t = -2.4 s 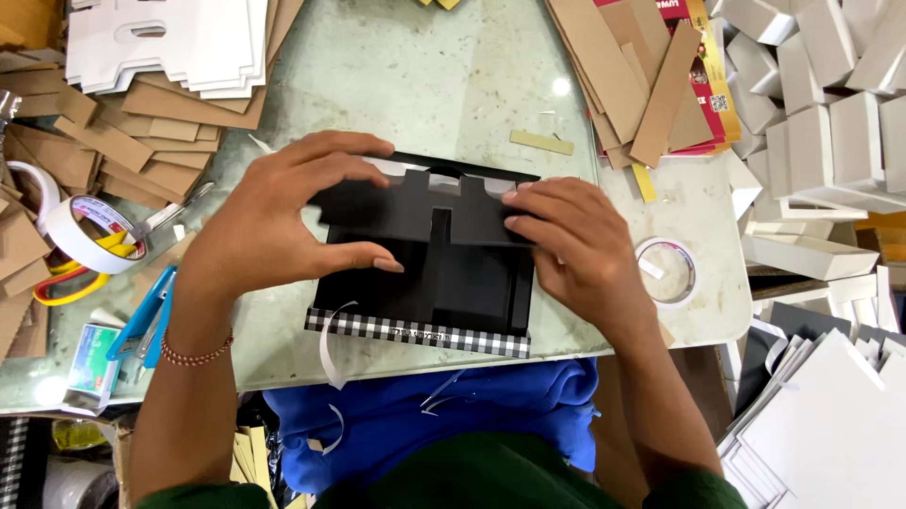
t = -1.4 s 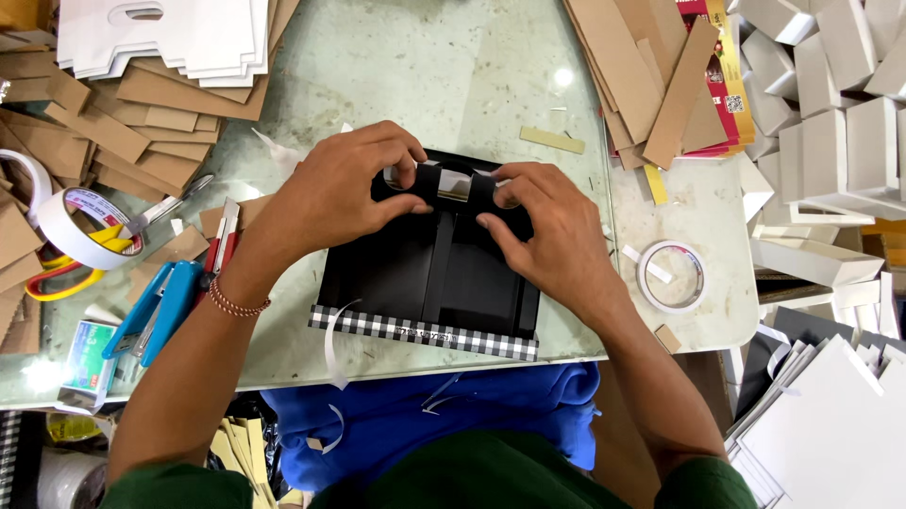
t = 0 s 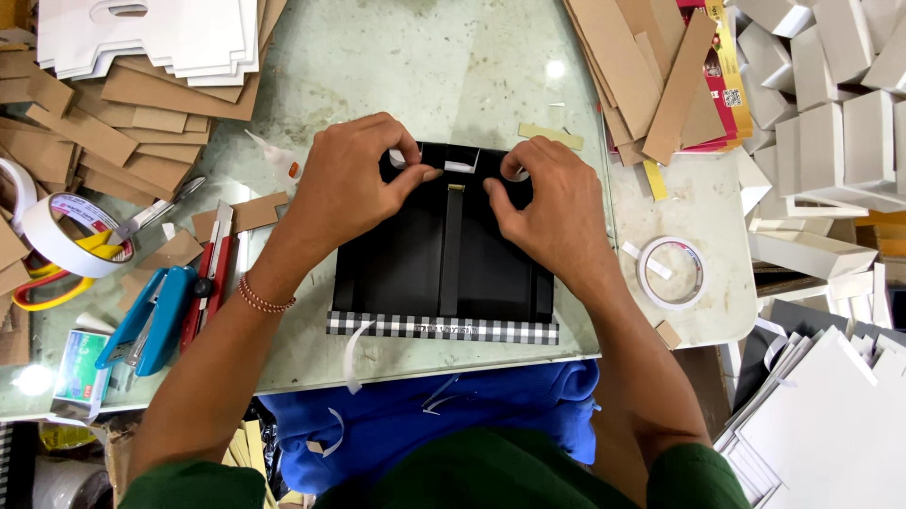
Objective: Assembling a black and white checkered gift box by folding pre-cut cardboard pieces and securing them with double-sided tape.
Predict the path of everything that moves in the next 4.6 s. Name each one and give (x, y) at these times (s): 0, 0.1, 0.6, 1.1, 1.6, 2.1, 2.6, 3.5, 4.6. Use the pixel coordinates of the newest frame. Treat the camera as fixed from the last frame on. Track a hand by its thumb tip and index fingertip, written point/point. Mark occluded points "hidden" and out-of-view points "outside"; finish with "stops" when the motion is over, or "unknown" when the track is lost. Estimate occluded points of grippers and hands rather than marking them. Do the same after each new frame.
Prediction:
black cardboard gift box with checkered edge: (446, 246) (446, 246) (450, 242) (449, 245) (450, 246) (451, 247) (451, 247) (473, 257) (470, 249)
left hand: (429, 171)/(413, 168) (430, 186)/(410, 169) (431, 181)/(412, 169) (428, 182)/(431, 161) (428, 180)/(426, 171) (427, 182)/(424, 176) (409, 182)/(413, 178) (379, 186)/(386, 175) (385, 177)/(392, 184)
right hand: (492, 182)/(504, 182) (483, 197)/(507, 185) (480, 187)/(506, 182) (485, 196)/(495, 162) (482, 190)/(477, 172) (481, 190)/(476, 172) (512, 193)/(509, 183) (575, 200)/(573, 183) (552, 178)/(549, 190)

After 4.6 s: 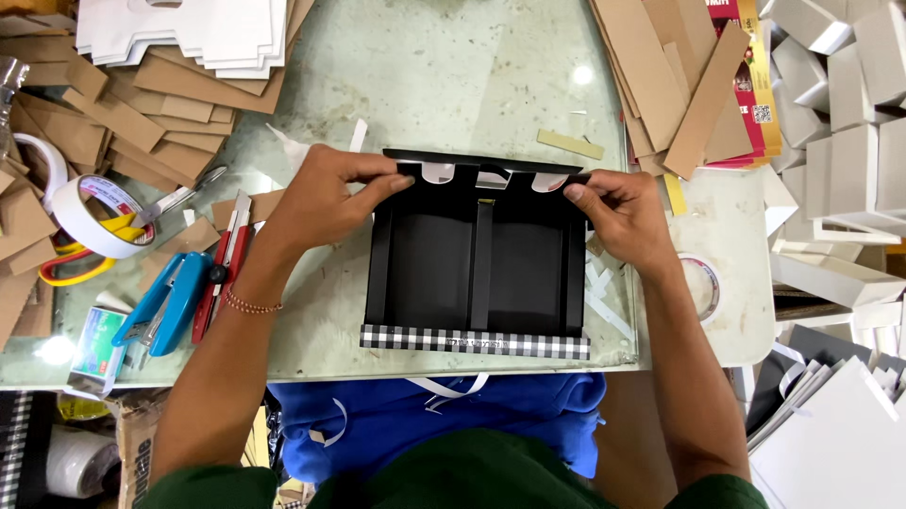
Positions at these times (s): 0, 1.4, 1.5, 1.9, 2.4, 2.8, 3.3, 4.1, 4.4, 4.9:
black cardboard gift box with checkered edge: (480, 254) (452, 268) (451, 272) (465, 284) (465, 262) (449, 240) (437, 246) (443, 240) (441, 243) (440, 248)
left hand: (399, 178)/(406, 186) (412, 190)/(427, 200) (407, 186)/(427, 185) (394, 184)/(416, 186) (394, 173)/(413, 166) (381, 149)/(394, 148) (380, 151)/(370, 127) (410, 196)/(407, 162) (411, 196)/(410, 165) (403, 202)/(406, 172)
right hand: (567, 188)/(563, 200) (490, 205)/(489, 186) (496, 194)/(490, 191) (522, 197)/(522, 187) (530, 184)/(525, 183) (539, 164)/(549, 171) (463, 201)/(483, 148) (461, 202)/(490, 146) (458, 210)/(489, 147) (469, 210)/(488, 145)

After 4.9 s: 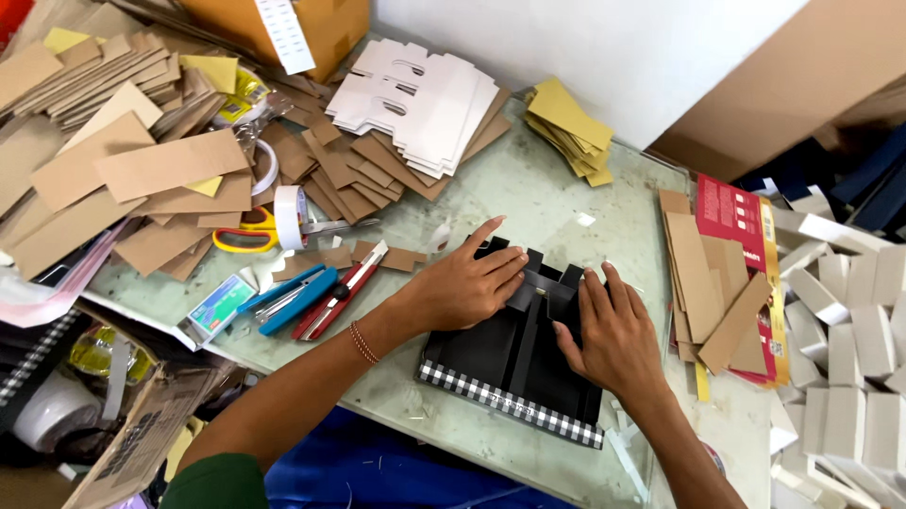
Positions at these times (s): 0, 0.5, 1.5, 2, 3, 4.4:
left hand: (512, 296)/(524, 276) (523, 295)/(523, 278) (536, 256)/(519, 234) (537, 262)/(530, 245) (471, 257)/(480, 248) (475, 262)/(482, 253)
right hand: (551, 323)/(582, 283) (566, 310)/(579, 287) (572, 293)/(586, 309) (546, 278)/(565, 276) (498, 251)/(491, 248) (499, 250)/(489, 247)

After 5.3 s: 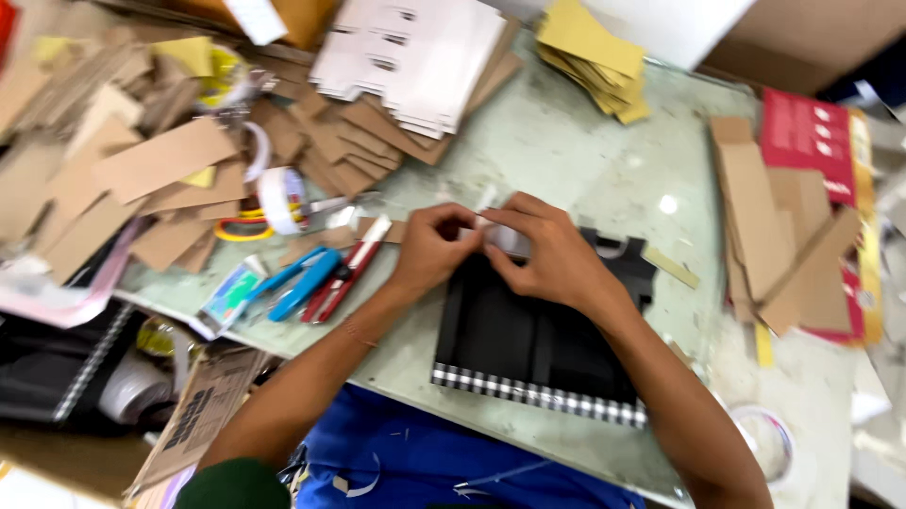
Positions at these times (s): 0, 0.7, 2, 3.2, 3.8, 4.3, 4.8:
left hand: (485, 228)/(482, 223) (494, 234)/(487, 225) (503, 261)/(497, 213) (553, 257)/(567, 230) (569, 247)/(582, 249) (581, 238)/(590, 246) (581, 241)/(590, 248)
right hand: (489, 251)/(479, 218) (502, 252)/(484, 229) (486, 427)/(455, 412) (593, 252)/(597, 248) (622, 244)/(610, 259) stops

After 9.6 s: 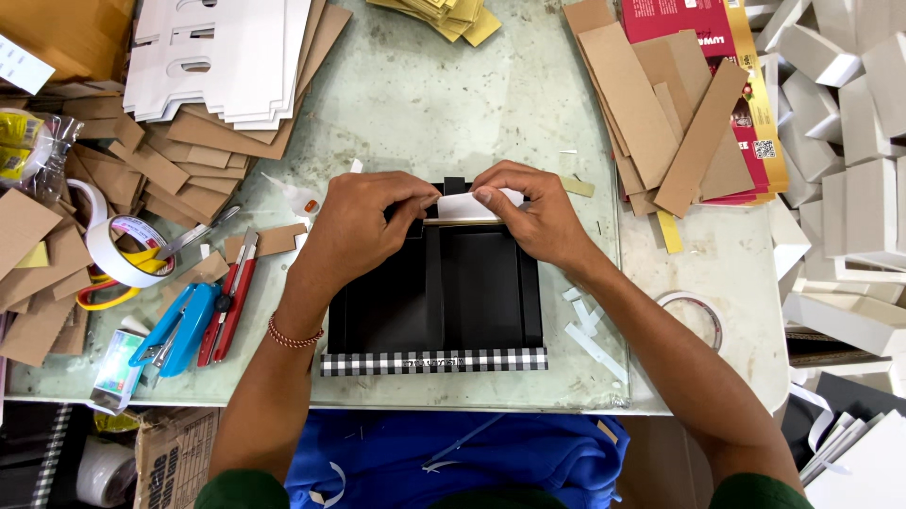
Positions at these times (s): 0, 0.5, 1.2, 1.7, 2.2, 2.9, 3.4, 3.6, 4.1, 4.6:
black cardboard gift box with checkered edge: (433, 279) (432, 284) (435, 291) (461, 263) (465, 256) (466, 255) (471, 253) (468, 259) (441, 284) (448, 274)
left hand: (427, 195)/(442, 201) (430, 199)/(436, 199) (429, 194)/(444, 204) (444, 188)/(461, 188) (449, 187)/(463, 194) (463, 210)/(446, 211) (459, 196)/(461, 208) (458, 203)/(456, 211) (449, 217)/(458, 216) (447, 208)/(463, 208)
right hand: (481, 186)/(473, 204) (480, 190)/(477, 204) (483, 189)/(481, 203) (509, 172)/(506, 173) (523, 166)/(522, 172) (519, 160)/(519, 163) (519, 154)/(523, 163) (518, 162)/(517, 168) (499, 196)/(493, 203) (498, 182)/(491, 202)

